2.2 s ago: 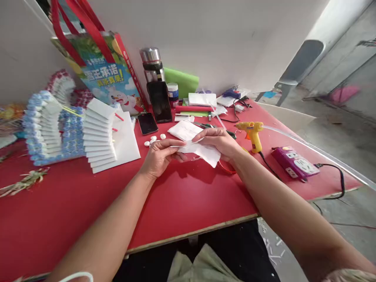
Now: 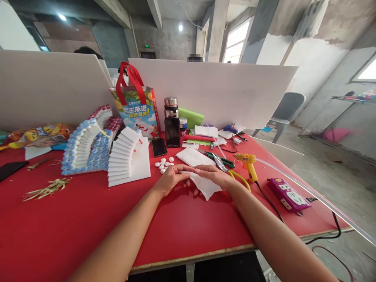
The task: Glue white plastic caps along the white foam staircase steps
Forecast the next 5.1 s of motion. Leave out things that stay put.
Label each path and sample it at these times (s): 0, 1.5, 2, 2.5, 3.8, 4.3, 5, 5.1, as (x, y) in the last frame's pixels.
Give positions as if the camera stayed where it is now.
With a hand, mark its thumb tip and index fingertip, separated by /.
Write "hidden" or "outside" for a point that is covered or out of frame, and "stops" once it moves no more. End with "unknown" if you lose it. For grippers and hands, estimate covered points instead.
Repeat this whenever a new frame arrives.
white tissue sheet: (204, 184) (205, 186) (208, 185) (202, 183) (215, 192) (204, 179) (192, 171) (192, 170)
left hand: (193, 175)/(197, 171) (193, 177)/(195, 174) (194, 177)/(196, 173) (193, 175)/(195, 172) (193, 175)/(196, 176) (194, 170)/(195, 173) (188, 166)/(188, 175) (187, 163)/(187, 176)

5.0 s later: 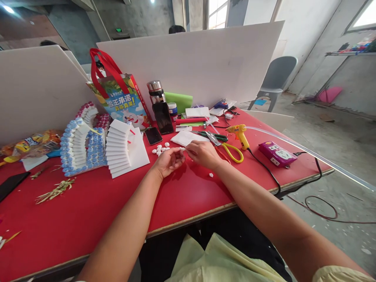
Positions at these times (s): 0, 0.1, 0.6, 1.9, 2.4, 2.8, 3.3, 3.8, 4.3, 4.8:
white tissue sheet: (186, 150) (186, 150) (183, 151) (190, 152) (185, 150) (188, 151) (199, 162) stops
left hand: (181, 146)/(183, 154) (180, 144)/(182, 155) (182, 147)/(180, 156) (188, 152)/(186, 157) (184, 149)/(182, 155) (187, 149)/(185, 156) (185, 152)/(186, 151) (185, 151)/(187, 147) (187, 152)/(191, 145) (187, 149)/(191, 146)

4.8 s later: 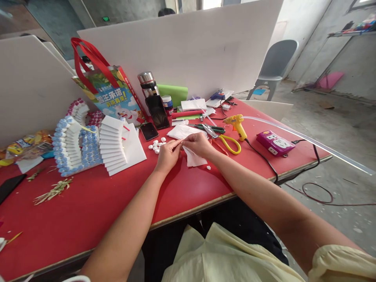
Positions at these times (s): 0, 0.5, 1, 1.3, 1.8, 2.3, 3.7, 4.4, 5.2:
white tissue sheet: (193, 157) (190, 156) (193, 155) (187, 149) (190, 152) (189, 148) (192, 157) (190, 156) (193, 151)

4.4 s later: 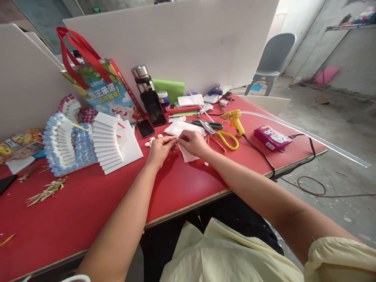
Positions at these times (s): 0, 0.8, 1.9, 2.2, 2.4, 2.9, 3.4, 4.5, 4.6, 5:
white tissue sheet: (187, 154) (190, 148) (184, 140) (185, 144) (186, 143) (188, 142) (191, 147) (186, 142) stops
right hand: (180, 140)/(181, 143) (181, 135)/(178, 140) (178, 135)/(182, 137) (176, 136)/(181, 138) (177, 138)/(181, 139) (182, 126)/(180, 137) (179, 135)/(178, 140) stops

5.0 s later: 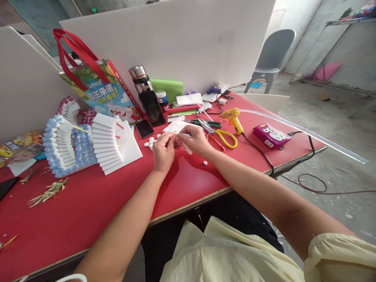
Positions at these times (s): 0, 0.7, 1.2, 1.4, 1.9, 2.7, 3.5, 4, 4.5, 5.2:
right hand: (179, 135)/(181, 138) (179, 137)/(182, 140) (183, 127)/(175, 139) (180, 132)/(178, 139) (176, 137)/(181, 140) (179, 136)/(180, 140) (179, 137)/(181, 139) (181, 138)/(182, 140) (182, 130)/(177, 137) (178, 138)/(181, 143)

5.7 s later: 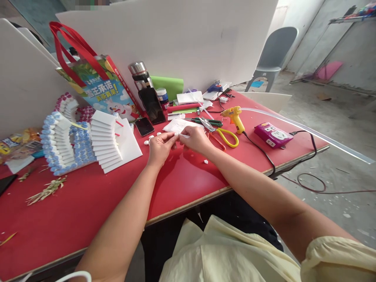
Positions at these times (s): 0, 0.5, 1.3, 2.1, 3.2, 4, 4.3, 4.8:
right hand: (178, 137)/(182, 140) (180, 137)/(182, 140) (179, 138)/(182, 141) (183, 132)/(180, 137) (180, 137)/(181, 139) (178, 139)/(181, 142) stops

